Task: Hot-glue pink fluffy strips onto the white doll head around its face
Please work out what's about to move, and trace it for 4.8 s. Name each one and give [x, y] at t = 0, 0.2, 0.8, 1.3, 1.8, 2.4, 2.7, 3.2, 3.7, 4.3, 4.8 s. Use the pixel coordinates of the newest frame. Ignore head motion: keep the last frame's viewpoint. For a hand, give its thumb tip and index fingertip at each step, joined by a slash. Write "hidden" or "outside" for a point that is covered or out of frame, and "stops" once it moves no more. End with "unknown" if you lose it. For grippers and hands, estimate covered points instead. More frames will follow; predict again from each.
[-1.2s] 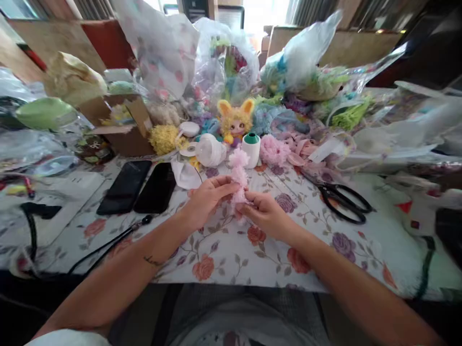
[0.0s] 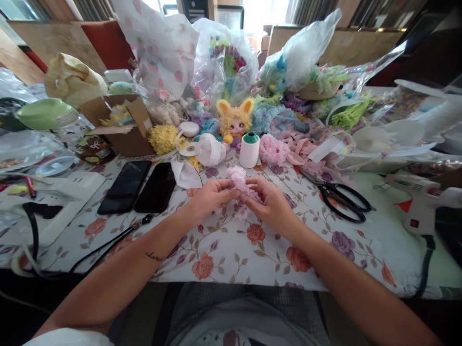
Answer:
pink fluffy strip: [240, 186] [241, 189] [236, 179] [241, 189] [242, 195] [245, 189] [252, 189] [251, 187] [248, 181] [247, 189] [242, 187]
left hand: [243, 190]/[242, 193] [243, 188]/[241, 191] [241, 182]/[239, 188] [243, 188]/[242, 195] [247, 200]/[246, 196] [237, 185]/[235, 181] [247, 209]/[257, 210] [253, 220]/[251, 219] [240, 193]/[244, 189] [237, 185]/[237, 185] [244, 185]/[244, 196]
right hand: [243, 196]/[242, 185] [251, 187]/[249, 187] [240, 202]/[232, 199] [249, 186]/[245, 191] [243, 196]/[248, 208] [248, 186]/[244, 200] [250, 185]/[250, 199] [253, 183]/[252, 192] [247, 184]/[248, 198] [248, 185]/[245, 192] [239, 200]/[240, 210]

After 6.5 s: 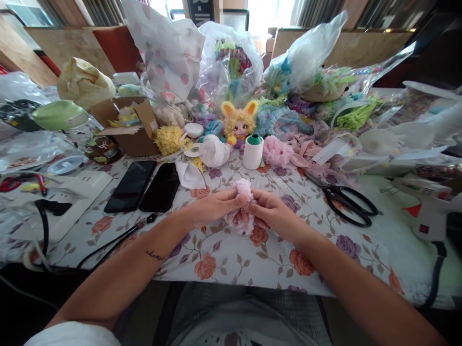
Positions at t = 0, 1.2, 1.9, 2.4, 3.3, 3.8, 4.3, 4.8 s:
pink fluffy strip: [243, 202] [243, 189] [240, 181] [235, 185] [250, 184] [252, 182] [251, 186] [247, 191]
left hand: [249, 195]/[250, 209] [246, 186]/[244, 191] [244, 183]/[239, 189] [241, 179]/[239, 187] [244, 191]/[245, 190] [250, 207]/[259, 204] [244, 193]/[244, 194] [252, 197]/[245, 207]
right hand: [243, 201]/[236, 203] [254, 189]/[251, 187] [250, 202]/[239, 192] [247, 198]/[243, 195] [248, 190]/[251, 202] [253, 184]/[253, 195] [253, 185]/[250, 196] [247, 192]/[243, 203]

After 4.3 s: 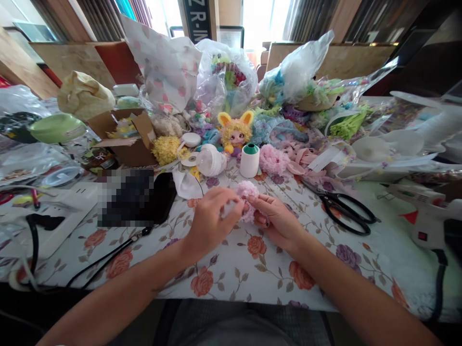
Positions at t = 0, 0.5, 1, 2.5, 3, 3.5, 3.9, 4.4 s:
pink fluffy strip: [248, 197] [243, 202] [240, 194] [231, 189] [233, 188] [239, 200] [242, 201] [240, 197]
left hand: [240, 204]/[241, 205] [249, 208]/[242, 218] [245, 200]/[239, 212] [238, 193]/[235, 193] [241, 192]/[237, 192] [248, 203]/[245, 203] [247, 206]/[245, 209] [244, 202]/[239, 200]
right hand: [250, 196]/[247, 207] [243, 203]/[240, 214] [243, 203]/[239, 190] [237, 214]/[229, 206] [234, 216]/[225, 208] [245, 203]/[241, 204] [243, 211]/[242, 221] [241, 208]/[247, 223]

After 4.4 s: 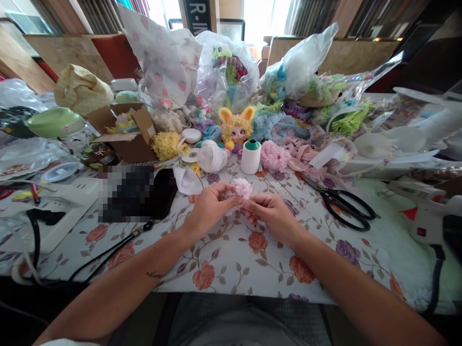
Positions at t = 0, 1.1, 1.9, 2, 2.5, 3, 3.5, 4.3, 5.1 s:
left hand: [245, 197]/[241, 195] [253, 217]/[257, 215] [247, 198]/[245, 210] [246, 201]/[243, 210] [249, 203]/[246, 206] [244, 197]/[234, 208] [242, 194]/[234, 205] [242, 191]/[240, 191] [244, 195]/[244, 196]
right hand: [243, 203]/[249, 218] [249, 193]/[252, 201] [243, 201]/[241, 209] [242, 201]/[241, 208] [246, 199]/[244, 191] [248, 198]/[244, 192] [249, 203]/[244, 202] [245, 201]/[238, 197] [245, 202]/[244, 186]

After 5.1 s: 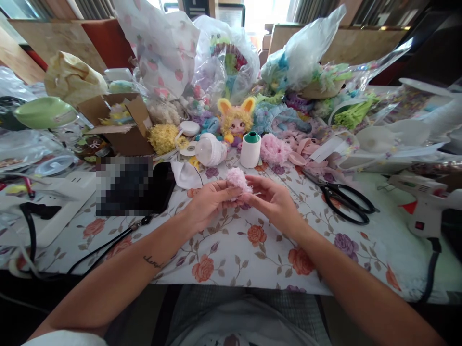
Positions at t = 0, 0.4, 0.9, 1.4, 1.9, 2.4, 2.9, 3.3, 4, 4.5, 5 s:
pink fluffy strip: [238, 183] [241, 186] [242, 189] [243, 184] [242, 182] [242, 182] [240, 186] [244, 176] [229, 178] [239, 184] [238, 185]
left hand: [243, 188]/[243, 190] [247, 195]/[246, 193] [244, 199]/[243, 201] [243, 193]/[245, 191] [253, 214]/[259, 219] [253, 218]/[265, 224] [257, 219]/[249, 226] [242, 180]/[241, 162] [234, 173]/[218, 142] [243, 188]/[240, 201] [252, 202]/[247, 205]
right hand: [245, 195]/[243, 179] [246, 194]/[248, 202] [244, 201]/[244, 206] [247, 194]/[246, 202] [251, 189]/[255, 199] [251, 189]/[256, 198] [248, 193]/[251, 199] [246, 196]/[247, 200] [241, 203]/[247, 207] [247, 195]/[249, 198] [244, 196]/[246, 201]

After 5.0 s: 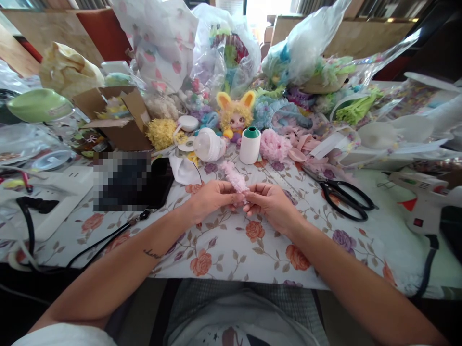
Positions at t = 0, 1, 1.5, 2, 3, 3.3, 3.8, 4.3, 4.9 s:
pink fluffy strip: [236, 181] [239, 182] [241, 182] [239, 180] [238, 174] [238, 174] [238, 175] [243, 176] [242, 173]
left hand: [250, 197]/[245, 201] [247, 195]/[237, 200] [248, 196]/[247, 196] [243, 193]/[241, 197] [243, 180]/[238, 182] [240, 180]/[237, 183] [242, 180]/[236, 183] [246, 186]/[240, 187] [244, 188]/[246, 193]
right hand: [242, 191]/[244, 197] [244, 194]/[246, 192] [244, 191]/[247, 193] [241, 192]/[243, 192] [248, 192]/[240, 193] [241, 200]/[232, 198] [256, 183]/[252, 180] [244, 188]/[246, 199] [250, 181]/[244, 188]

